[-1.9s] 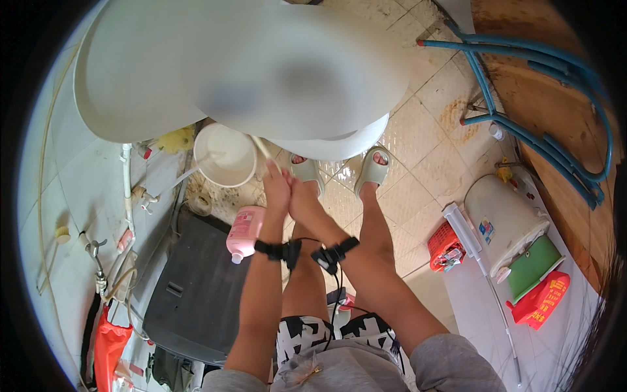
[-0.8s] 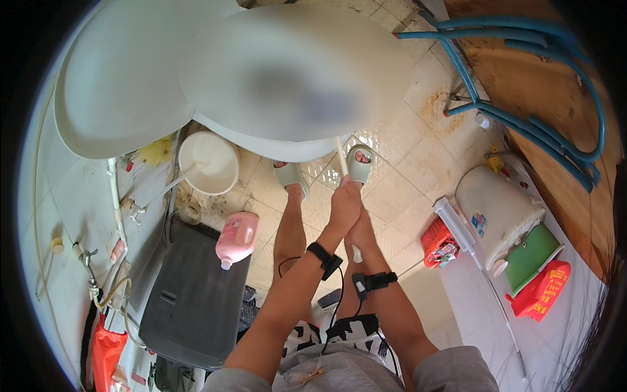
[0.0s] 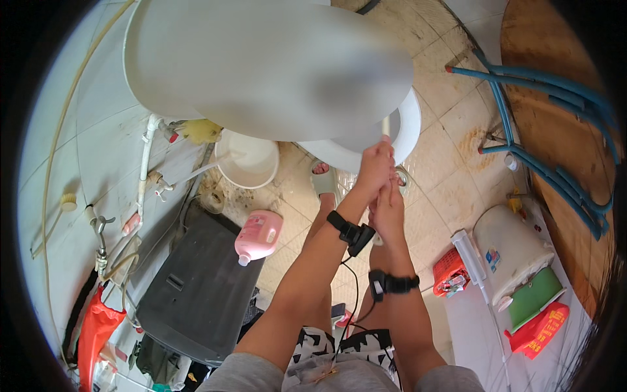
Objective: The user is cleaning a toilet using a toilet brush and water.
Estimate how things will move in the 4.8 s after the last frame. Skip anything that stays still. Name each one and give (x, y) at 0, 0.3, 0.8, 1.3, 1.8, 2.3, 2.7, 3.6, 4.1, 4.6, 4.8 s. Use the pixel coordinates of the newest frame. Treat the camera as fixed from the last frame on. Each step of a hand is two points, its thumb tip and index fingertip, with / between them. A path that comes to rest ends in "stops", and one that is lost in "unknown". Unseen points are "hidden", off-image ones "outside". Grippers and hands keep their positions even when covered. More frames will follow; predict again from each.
toilet brush with blue and white bristles: (386, 129) (319, 112) (311, 127) (301, 117) (228, 142) (308, 86) (238, 150) (230, 126) (232, 98) (308, 100) (329, 76)
left hand: (386, 135)/(392, 154) (327, 118)/(338, 135) (315, 143)/(331, 157) (304, 125)/(318, 144) (241, 159)/(274, 175) (312, 92)/(328, 110) (246, 158)/(275, 174) (236, 127)/(269, 145) (237, 116)/(272, 133) (310, 108)/(333, 124) (322, 80)/(344, 103)
right hand: (385, 181)/(376, 180) (339, 164)/(333, 182) (337, 179)/(336, 187) (321, 169)/(319, 184) (297, 209)/(304, 215) (331, 135)/(330, 155) (292, 206)/(299, 211) (290, 184)/(297, 193) (288, 167)/(291, 169) (346, 151)/(347, 156) (352, 131)/(351, 139)

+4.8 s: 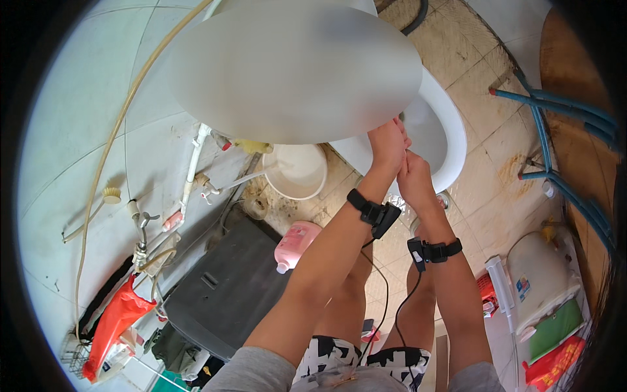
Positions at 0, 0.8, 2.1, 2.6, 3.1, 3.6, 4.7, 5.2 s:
toilet brush with blue and white bristles: (377, 98) (355, 130) (362, 127) (360, 117) (371, 106) (390, 132) (369, 145) (385, 137)
white toilet lid: (269, 67) (269, 67) (285, 69) (288, 21) (299, 29) (256, 106) stops
left hand: (371, 103)/(391, 126) (365, 140)/(379, 162) (360, 131)/(379, 156) (363, 103)/(380, 122) (375, 82)/(397, 94) (283, 153)/(265, 151) (319, 161)/(330, 169) (368, 127)/(395, 127)
right hand: (398, 154)/(396, 162) (385, 189)/(382, 193) (390, 183)/(394, 194) (391, 155)/(403, 153) (414, 125)/(423, 126) (405, 150)/(419, 157) (391, 166)/(396, 164) (399, 150)/(393, 140)

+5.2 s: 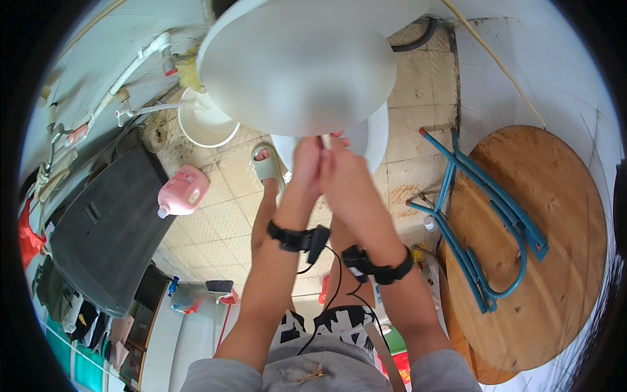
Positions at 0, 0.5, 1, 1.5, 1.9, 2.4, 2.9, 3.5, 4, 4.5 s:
toilet brush with blue and white bristles: (325, 135) (310, 130) (298, 149) (294, 185) (265, 148) (269, 153) (266, 184) (282, 132) (281, 131) hidden
white toilet lid: (299, 37) (299, 37) (299, 37) (299, 37) (299, 37) (299, 37) (299, 37) (299, 37) (299, 37) (342, 151)
left hand: (314, 118)/(338, 131) (313, 138)/(330, 154) (298, 168)/(312, 188) (294, 202)/(301, 224) (263, 159)/(276, 178) (272, 176)/(281, 198) (270, 202)/(280, 221) (281, 140)/(292, 163) (280, 134)/(293, 158) (287, 162)/(290, 161)
right hand: (334, 154)/(331, 142) (328, 181)/(333, 156) (308, 211)/(318, 185) (294, 237)/(302, 217) (272, 203)/(282, 182) (278, 218)/(288, 196) (279, 239)/(283, 223) (296, 181)/(300, 163) (295, 177)/(298, 160) (290, 190)/(283, 187)

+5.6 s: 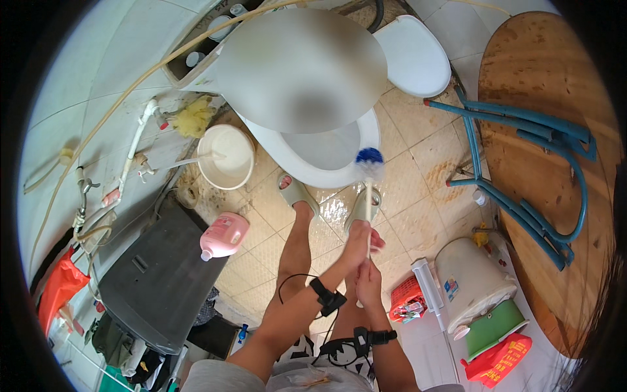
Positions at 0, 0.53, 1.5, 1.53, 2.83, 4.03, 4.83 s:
toilet brush with blue and white bristles: (368, 204) (352, 114) (326, 93) (332, 93) (268, 125) (298, 195) (316, 197)
left hand: (367, 221)/(377, 234) (353, 124)/(362, 142) (325, 100)/(332, 118) (334, 99)/(339, 117) (270, 129)/(283, 144) (305, 211)/(317, 228) (325, 212)/(336, 226)
right hand: (365, 259)/(357, 262) (354, 167)/(350, 178) (329, 145)/(324, 151) (335, 145)/(328, 152) (291, 176)/(290, 174) (326, 249)/(326, 229) (334, 251)/(331, 256)

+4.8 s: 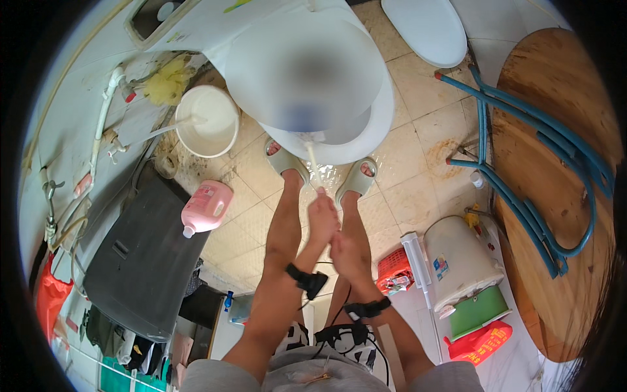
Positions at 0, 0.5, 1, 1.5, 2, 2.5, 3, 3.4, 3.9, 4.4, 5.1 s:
toilet brush with blue and white bristles: (315, 171) (378, 181) (367, 173) (388, 184) (454, 200) (417, 212) (416, 205) (394, 183) (348, 90) (319, 74) outside
white toilet seat ring: (321, 90) (321, 90) (321, 90) (321, 90) (321, 90) (321, 90) (321, 90) (294, 70) outside outside outside
left hand: (325, 191)/(336, 207) (383, 196)/(387, 215) (377, 177)/(392, 200) (415, 187)/(442, 207) (327, 166)/(330, 164) (323, 162)/(323, 158) (315, 172)/(317, 168) (200, 170)/(214, 164) (108, 64)/(120, 42) (323, 100)/(329, 124) (227, 32)/(272, 60)
right hand: (334, 234)/(329, 238) (390, 246)/(392, 245) (403, 245)/(406, 238) (469, 287)/(474, 295) (454, 252)/(444, 260) (419, 261)/(414, 270) (419, 256)/(411, 265) (403, 243)/(398, 250) (355, 144)/(349, 157) (329, 137)/(326, 151) (266, 133)/(266, 133)

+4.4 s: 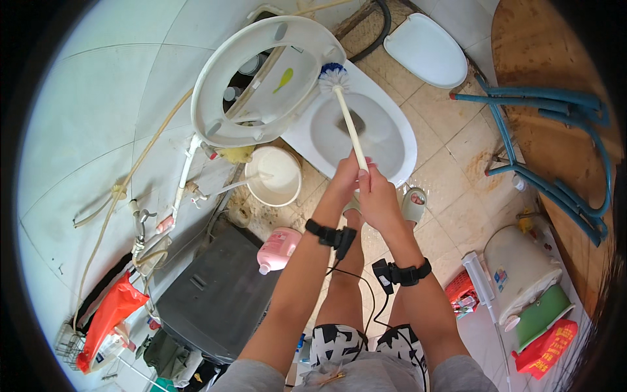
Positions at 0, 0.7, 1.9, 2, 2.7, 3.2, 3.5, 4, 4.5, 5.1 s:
toilet brush with blue and white bristles: (350, 127) (278, 86) (246, 138) (254, 90) (256, 148) (301, 151) (331, 134) (344, 113) (360, 94) (319, 68)
left hand: (358, 146)/(368, 163) (286, 116)/(313, 129) (254, 155)/(282, 170) (257, 119)/(285, 136) (270, 167)/(296, 180) (315, 161)/(337, 171) (344, 143)/(364, 155) (349, 131)/(365, 146) (367, 105)/(382, 126) (329, 88)/(355, 110)
right hand: (364, 169)/(366, 181) (319, 168)/(320, 170) (305, 197)/(307, 188) (304, 171)/(307, 164) (317, 202)/(320, 194) (350, 185)/(351, 184) (375, 170)/(375, 171) (371, 166)/(371, 170) (390, 147)/(390, 151) (369, 149)/(364, 149)

